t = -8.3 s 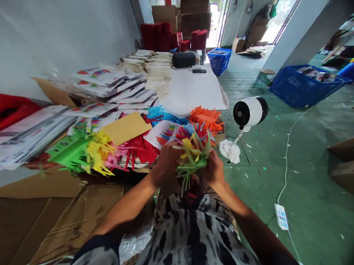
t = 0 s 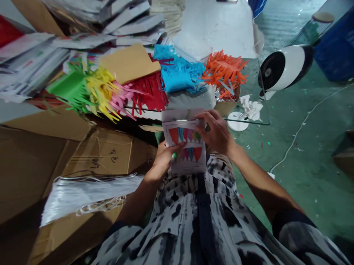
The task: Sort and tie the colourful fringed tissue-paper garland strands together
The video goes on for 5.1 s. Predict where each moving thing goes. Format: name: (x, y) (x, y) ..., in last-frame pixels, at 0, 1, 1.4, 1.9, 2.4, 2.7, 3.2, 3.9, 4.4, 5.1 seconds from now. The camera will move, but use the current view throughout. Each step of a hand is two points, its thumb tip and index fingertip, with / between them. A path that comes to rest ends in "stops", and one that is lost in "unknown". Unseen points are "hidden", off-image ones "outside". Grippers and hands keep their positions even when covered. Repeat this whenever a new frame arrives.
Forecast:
left hand: (184, 143)/(180, 139) (180, 145)/(175, 141) (185, 146)/(183, 140) (186, 148)/(184, 142) (186, 147)/(184, 141) (187, 147)/(185, 140) (186, 147)/(184, 141) (179, 142)/(175, 139) (170, 123)/(169, 107) (201, 123)/(205, 125)
right hand: (197, 127)/(195, 118) (203, 130)/(205, 116) (208, 132)/(202, 121) (212, 130)/(202, 124) (209, 137)/(197, 134) (210, 138)/(197, 133) (210, 140)/(197, 135) (201, 131)/(200, 126) (204, 128)/(204, 129) (201, 128)/(201, 129)

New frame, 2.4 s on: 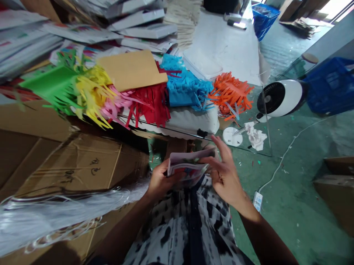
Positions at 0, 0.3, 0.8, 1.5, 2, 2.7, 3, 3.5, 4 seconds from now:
white packet printed with colourful garlands: (188, 168) (189, 168) (187, 168) (183, 167) (184, 171) (182, 175) (184, 174) (185, 170) (183, 170)
left hand: (185, 174)/(183, 164) (187, 173)/(185, 163) (185, 173)/(183, 165) (179, 166)/(173, 159) (174, 152)/(174, 131) (207, 151)/(211, 153) (198, 155)/(204, 158) (184, 153)/(185, 156) (157, 169)/(159, 166)
right hand: (215, 168)/(201, 163) (215, 169)/(201, 162) (213, 169)/(200, 162) (205, 158)/(205, 152) (209, 156)/(208, 156) (206, 156)/(206, 156) (207, 156)/(207, 155) (208, 157)/(205, 155) (207, 159)/(203, 160)

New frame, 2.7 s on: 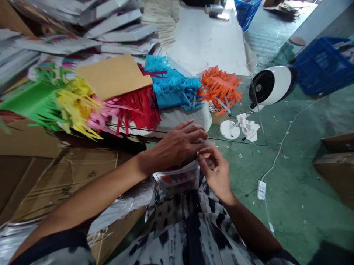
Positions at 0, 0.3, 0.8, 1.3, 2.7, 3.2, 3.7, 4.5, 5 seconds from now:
white packet printed with colourful garlands: (177, 177) (180, 176) (179, 171) (178, 172) (182, 170) stops
left hand: (199, 150)/(204, 151) (191, 155)/(198, 157) (175, 156)/(177, 158) (151, 174)/(153, 171) (166, 154)/(163, 147) (168, 160)/(171, 156) (167, 155)/(170, 151) (170, 158)/(177, 154) (167, 158)/(174, 156)

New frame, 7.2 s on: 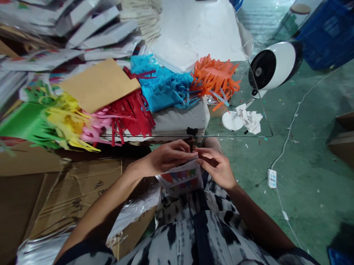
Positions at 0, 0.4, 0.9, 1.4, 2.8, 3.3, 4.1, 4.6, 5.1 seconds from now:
white packet printed with colourful garlands: (181, 177) (180, 178) (181, 177) (158, 190) (188, 116) stops
tan glossy paper sheet: (100, 85) (100, 85) (100, 85) (100, 85) (195, 35) (231, 22) (255, 11) (240, 35) (238, 52)
left hand: (187, 163)/(201, 156) (184, 166)/(198, 157) (181, 167)/(188, 158) (166, 161)/(173, 150) unknown
right hand: (197, 160)/(196, 150) (196, 160)/(194, 150) (196, 160)/(193, 156) (180, 155)/(172, 149) unknown

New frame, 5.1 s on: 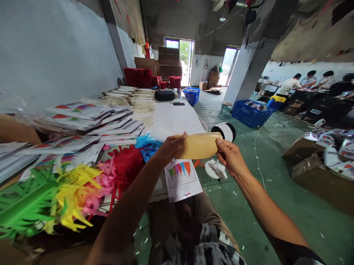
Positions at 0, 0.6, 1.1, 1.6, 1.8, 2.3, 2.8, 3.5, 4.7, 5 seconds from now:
white packet printed with colourful garlands: (182, 178) (182, 178) (182, 178) (182, 178) (182, 178) (182, 178) (178, 169) (184, 161) (209, 222) (210, 221)
tan glossy paper sheet: (197, 146) (198, 150) (194, 169) (193, 176) (191, 179) (136, 176) (144, 176) stops
left hand: (189, 134)/(191, 139) (186, 135)/(181, 129) (201, 150)/(204, 149) (201, 151)/(203, 156) (201, 152)/(203, 156) (152, 154)/(157, 154) (168, 151)/(167, 144) (185, 142)/(182, 139) (210, 202)/(212, 194) (211, 201)/(213, 193)
right hand: (217, 139)/(215, 149) (216, 143)/(215, 148) (212, 151)/(212, 141) (212, 155)/(207, 152) (211, 156)/(206, 154) (197, 153)/(197, 152) (184, 153)/(186, 152) (194, 153)/(195, 152) (215, 198)/(214, 196) (214, 196)/(212, 184)

